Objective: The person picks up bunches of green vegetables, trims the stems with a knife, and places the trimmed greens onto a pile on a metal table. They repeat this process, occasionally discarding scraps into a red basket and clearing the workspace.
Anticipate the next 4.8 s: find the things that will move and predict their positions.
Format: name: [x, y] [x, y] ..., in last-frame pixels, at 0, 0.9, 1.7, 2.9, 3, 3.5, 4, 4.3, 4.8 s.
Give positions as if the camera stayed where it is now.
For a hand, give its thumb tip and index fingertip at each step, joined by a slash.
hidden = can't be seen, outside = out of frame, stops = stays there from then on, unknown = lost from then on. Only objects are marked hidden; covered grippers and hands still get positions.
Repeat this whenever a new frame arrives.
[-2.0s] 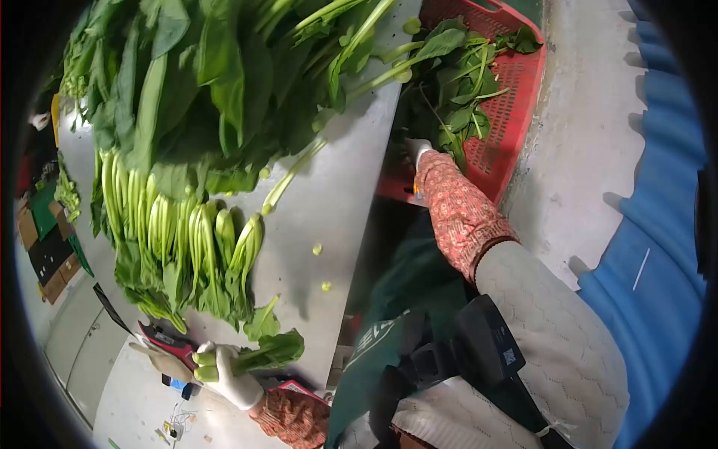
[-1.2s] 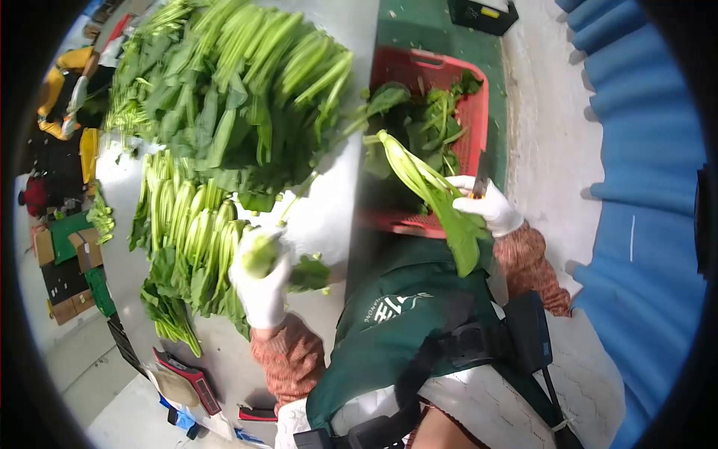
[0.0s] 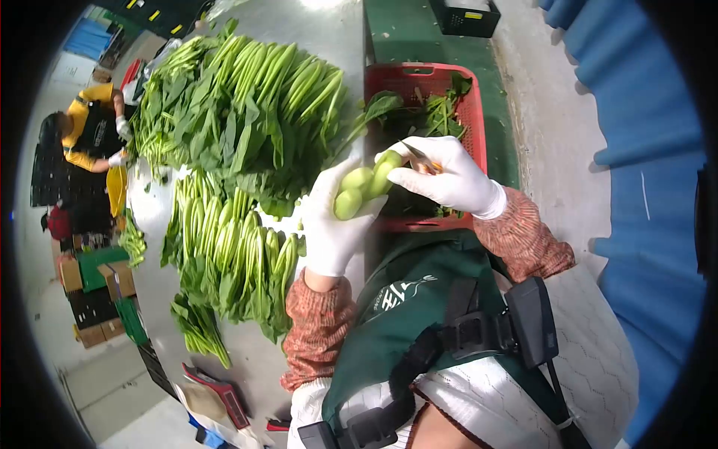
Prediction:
small knife with orange handle: [424, 162] [312, 226] [335, 191] [284, 225] [285, 229] [286, 250] [311, 239] [290, 243] [251, 250]
bunch of leafy green stalks: [361, 189] [290, 270] [191, 334] [178, 320] stops
bunch of leafy green stalks: hidden hidden hidden [277, 288] [278, 285] [278, 295] [281, 309] [286, 314] [277, 324]
left hand: [374, 196]/[362, 166] [311, 259]/[292, 242] [195, 361]/[201, 351] [215, 361]/[217, 356] [222, 360]/[223, 356] [277, 288]/[261, 280] [275, 302]/[261, 298] [284, 307]/[269, 303] [266, 309]/[247, 302]
right hand: [392, 177]/[387, 164] [303, 247]/[298, 233] [342, 196]/[328, 178] [283, 234]/[277, 226] [288, 245]/[280, 237] [283, 263]/[267, 259] [310, 247]/[312, 248] [266, 230]/[259, 226] [249, 270]/[255, 267]

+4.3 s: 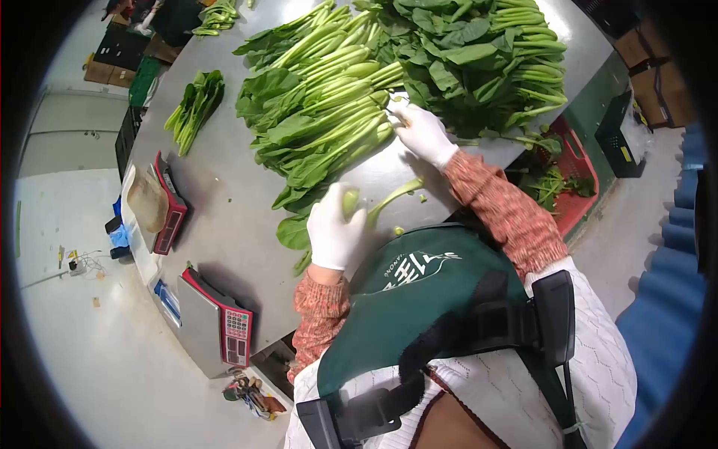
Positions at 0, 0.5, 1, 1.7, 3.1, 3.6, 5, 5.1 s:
small knife with orange handle: [418, 159] [391, 129] [407, 180] [372, 108] [395, 134] [419, 144] [388, 160] [381, 173]
bunch of leafy green stalks: [341, 210] [331, 215] [362, 200] [307, 224] [331, 209] [288, 211] [310, 223] [318, 221]
left hand: [358, 207]/[351, 190] [347, 194]/[341, 170] [376, 191]/[369, 178] [321, 205]/[311, 202] [344, 203]/[338, 187] [304, 193]/[292, 189] [337, 210]/[331, 193] [346, 210]/[346, 188]
right hand: [398, 124]/[393, 113] [367, 142]/[373, 145] [400, 183]/[393, 179] [368, 112]/[370, 107] [381, 140]/[376, 134] [385, 150]/[377, 146] [365, 173]/[371, 159] [360, 192]/[362, 179]

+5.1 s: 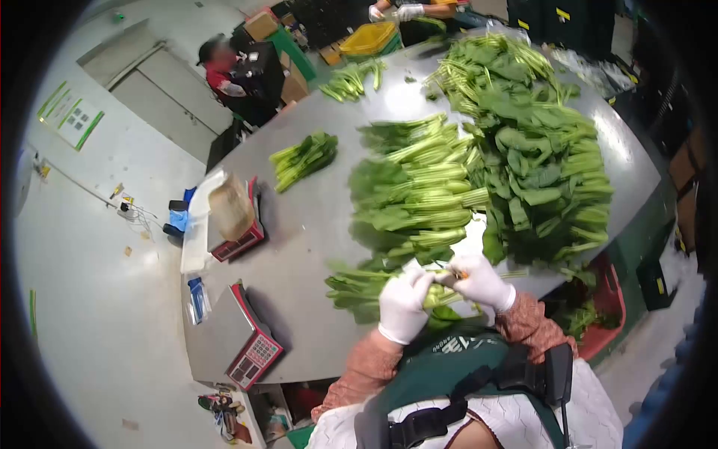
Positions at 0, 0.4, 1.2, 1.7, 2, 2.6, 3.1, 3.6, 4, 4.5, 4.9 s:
small knife with orange handle: [458, 274] [471, 279] [482, 281] [478, 281] [482, 282] [481, 263] [482, 244] [469, 241] [472, 254] [468, 267] [462, 272]
bunch of leafy green stalks: [398, 294] [418, 302] [408, 295] [337, 281] [339, 279] [298, 175] [308, 162] stops
bunch of broad-leaved green stalks: hidden hidden hidden hidden hidden hidden [417, 239] [415, 253] [411, 268] [415, 275] [426, 279]
left hand: [426, 292]/[434, 276] [437, 297]/[441, 280] [424, 283]/[424, 274] [280, 272]/[287, 260] [282, 269]/[291, 261] [277, 183]/[278, 190] [406, 255]/[406, 248] [416, 256]/[414, 240] [425, 268]/[423, 251] [428, 275]/[418, 264] [438, 282]/[431, 270]
right hand: [440, 283]/[443, 274] [450, 287]/[458, 284] [478, 285]/[474, 280] [469, 286]/[467, 285] [473, 286]/[471, 285] [473, 266]/[471, 264] [457, 238]/[459, 229] [455, 254]/[454, 246] [460, 252]/[455, 239] [462, 269]/[454, 256] [463, 277]/[458, 267]

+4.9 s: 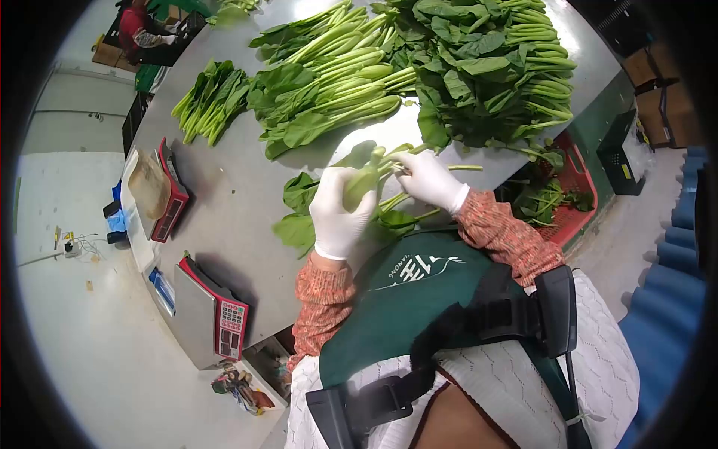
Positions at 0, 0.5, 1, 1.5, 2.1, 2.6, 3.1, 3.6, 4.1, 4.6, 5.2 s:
small knife with orange handle: [402, 168] [394, 180] [380, 83] [389, 108] [399, 135] [409, 162] [404, 155] [400, 150] [385, 153] [402, 117] [417, 100]
bunch of broad-leaved green stalks: [357, 189] [344, 187] [296, 167] [278, 187] [359, 171] [392, 190] [364, 166] [343, 175] [319, 186] [197, 218] [235, 206]
left hand: [370, 190]/[357, 178] [380, 196]/[365, 168] [336, 172]/[323, 169] [329, 182]/[314, 180] [366, 177]/[360, 149] [376, 187]/[383, 167] [367, 169]/[361, 161] [359, 178]/[353, 163] [365, 184]/[358, 160] [237, 197]/[223, 191] [278, 187]/[264, 190]
right hand: [404, 174]/[395, 163] [384, 191]/[393, 183] [386, 91]/[380, 76] [364, 105]/[375, 119] [381, 169]/[386, 166] [387, 177]/[409, 171] [387, 157]/[386, 155] [405, 156]/[393, 143] [369, 170]/[367, 164] [397, 126]/[398, 121] [385, 106]/[389, 112]

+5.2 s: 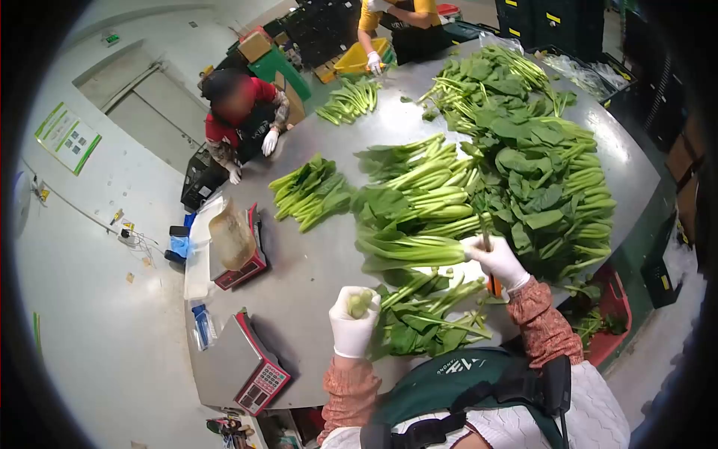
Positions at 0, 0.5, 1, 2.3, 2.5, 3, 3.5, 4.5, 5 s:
small knife with orange handle: [489, 249] [481, 269] [461, 296] [480, 266] [476, 274] [474, 269] [471, 273] [467, 282] [461, 271]
bunch of broad-leaved green stalks: [358, 305] [397, 309] [407, 303] [361, 287] [352, 286] [300, 193] [314, 196] stops
thin bunch of leafy green stalks: hidden hidden [410, 258] [410, 258] [410, 258] [410, 258] [405, 257] [426, 287] [425, 287]
left hand: [377, 297]/[367, 296] [419, 299]/[425, 279] [433, 303]/[424, 288] [284, 263]/[293, 257] [281, 274]/[291, 267] [269, 211]/[275, 216] [415, 268]/[413, 256] [436, 284]/[434, 270] [446, 297]/[438, 276]
right hand: [466, 251]/[467, 255] [457, 268]/[459, 270] [461, 295]/[454, 274] [475, 274]/[475, 263] [473, 282]/[471, 270] [471, 273]/[473, 268] [456, 258]/[458, 250] [459, 284]/[457, 282] [444, 284]/[448, 272]

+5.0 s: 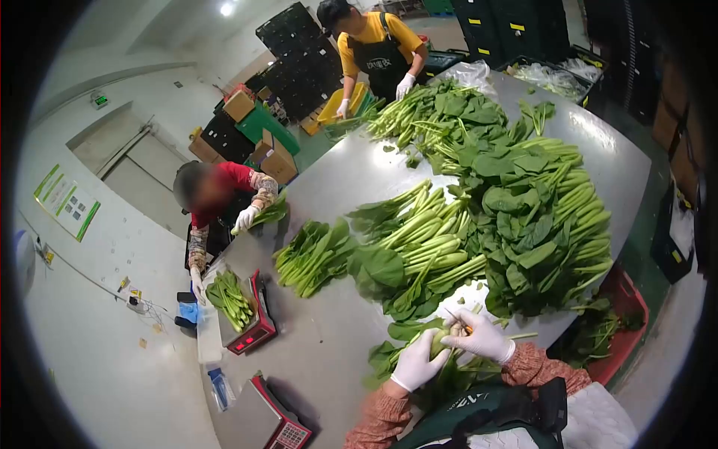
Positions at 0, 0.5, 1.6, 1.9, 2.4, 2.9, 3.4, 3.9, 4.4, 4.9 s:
small knife with orange handle: [460, 324] [463, 351] [450, 327] [421, 335] [413, 359] [465, 313] [439, 331] [446, 353] [441, 356] [443, 350]
thin bunch of leafy green stalks: [426, 345] [436, 365] [338, 379] [329, 384] [348, 372] [338, 374] [373, 378] [412, 372] [411, 371] [376, 358]
left hand: [448, 351]/[438, 332] [452, 367]/[452, 348] [275, 374]/[279, 370] [279, 383]/[281, 374] [356, 372]/[349, 360] [351, 365]/[344, 360] [395, 365]/[392, 352] [416, 367]/[414, 357] [421, 376]/[422, 362] [381, 357]/[384, 343]
right hand: [443, 340]/[447, 327] [452, 367]/[442, 349] [446, 331]/[448, 328] [415, 342]/[413, 334] [402, 370]/[400, 363] [434, 322]/[430, 318] [424, 345]/[424, 340] [445, 353]/[431, 339] [423, 366]/[417, 357] [435, 358]/[439, 351]

